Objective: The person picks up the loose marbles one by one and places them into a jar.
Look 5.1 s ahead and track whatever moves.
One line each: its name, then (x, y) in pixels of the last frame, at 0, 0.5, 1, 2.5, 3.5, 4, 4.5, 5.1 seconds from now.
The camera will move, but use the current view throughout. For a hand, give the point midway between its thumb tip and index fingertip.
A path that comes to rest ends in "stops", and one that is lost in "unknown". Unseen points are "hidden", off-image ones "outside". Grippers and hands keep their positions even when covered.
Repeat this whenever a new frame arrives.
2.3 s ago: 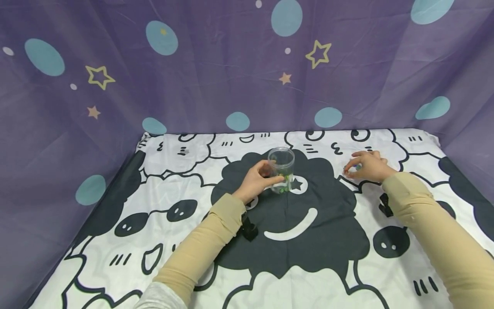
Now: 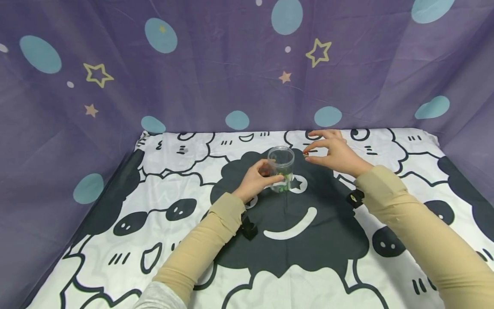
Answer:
red marble: (306, 154) (294, 149) hidden hidden hidden hidden hidden hidden
right hand: (300, 157) (289, 152) (291, 150) (329, 149) (335, 152) (336, 157) (339, 165) (340, 167)

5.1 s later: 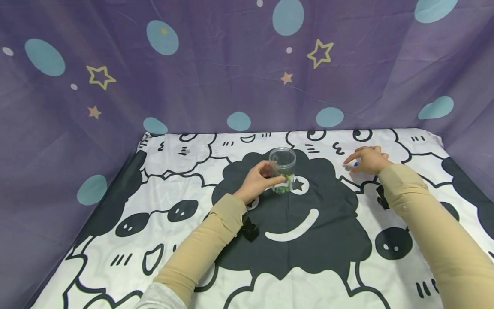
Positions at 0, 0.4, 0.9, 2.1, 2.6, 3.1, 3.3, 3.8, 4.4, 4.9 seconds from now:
clear grayish marble: (348, 168) (348, 167) (348, 168) (345, 169) (335, 167) (327, 168) (325, 168) (324, 163) (323, 156) (316, 152)
right hand: (342, 168) (342, 169) (341, 169) (341, 170) (330, 168) (321, 170) (318, 170) (317, 165) (318, 157) (310, 153)

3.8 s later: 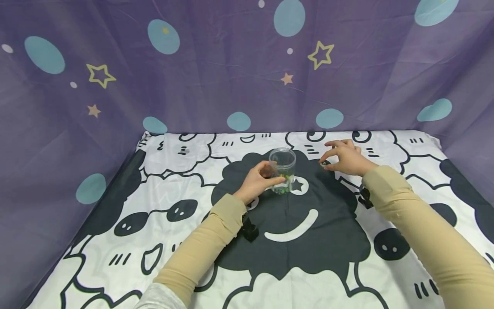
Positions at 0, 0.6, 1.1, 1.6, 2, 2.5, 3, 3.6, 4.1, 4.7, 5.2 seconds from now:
clear grayish marble: (323, 164) (323, 156) (316, 152) (300, 151) (290, 148) hidden hidden hidden hidden hidden hidden
right hand: (317, 166) (318, 158) (310, 154) (295, 152) (284, 150) (292, 150) (303, 156) (318, 158) (331, 154) (343, 153) (350, 154)

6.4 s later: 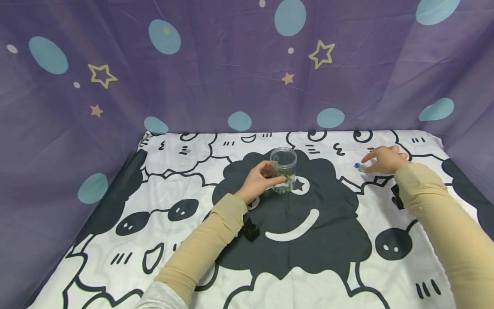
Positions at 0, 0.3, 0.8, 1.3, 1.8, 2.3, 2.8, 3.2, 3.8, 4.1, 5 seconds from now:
clear green marble: (360, 169) (360, 169) (361, 169) (361, 169) (362, 169) (363, 170) (363, 170) (358, 169) (344, 163) (333, 160) (303, 150)
right hand: (358, 167) (357, 170) (356, 171) (356, 170) (357, 171) (358, 172) (358, 173) (353, 169) (338, 165) (328, 162) (297, 152)

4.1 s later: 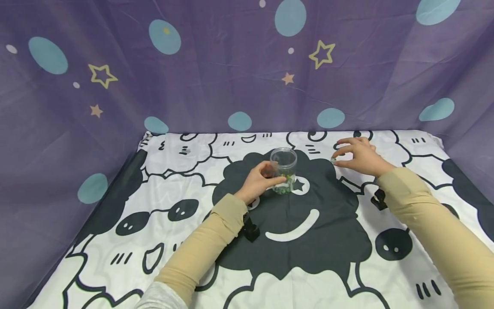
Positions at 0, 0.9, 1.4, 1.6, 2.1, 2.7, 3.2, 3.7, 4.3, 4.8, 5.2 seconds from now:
clear green marble: (333, 160) (303, 150) (291, 148) hidden hidden hidden hidden hidden hidden hidden hidden
right hand: (329, 162) (298, 152) (284, 152) (284, 151) (295, 152) (310, 152) (320, 155) (331, 157) (339, 156) (350, 158) (352, 162)

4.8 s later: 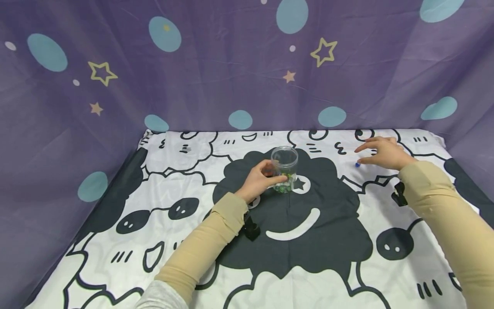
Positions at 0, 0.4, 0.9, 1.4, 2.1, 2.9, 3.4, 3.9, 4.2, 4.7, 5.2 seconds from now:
blue marble: (357, 165) (357, 165) (357, 165) (357, 165) (357, 165) (357, 165) (349, 165) (341, 165) (333, 162) (327, 160) (318, 154)
right hand: (351, 157) (354, 161) (353, 163) (352, 165) (352, 166) (351, 167) (344, 168) (336, 167) (328, 164) (322, 161) (312, 156)

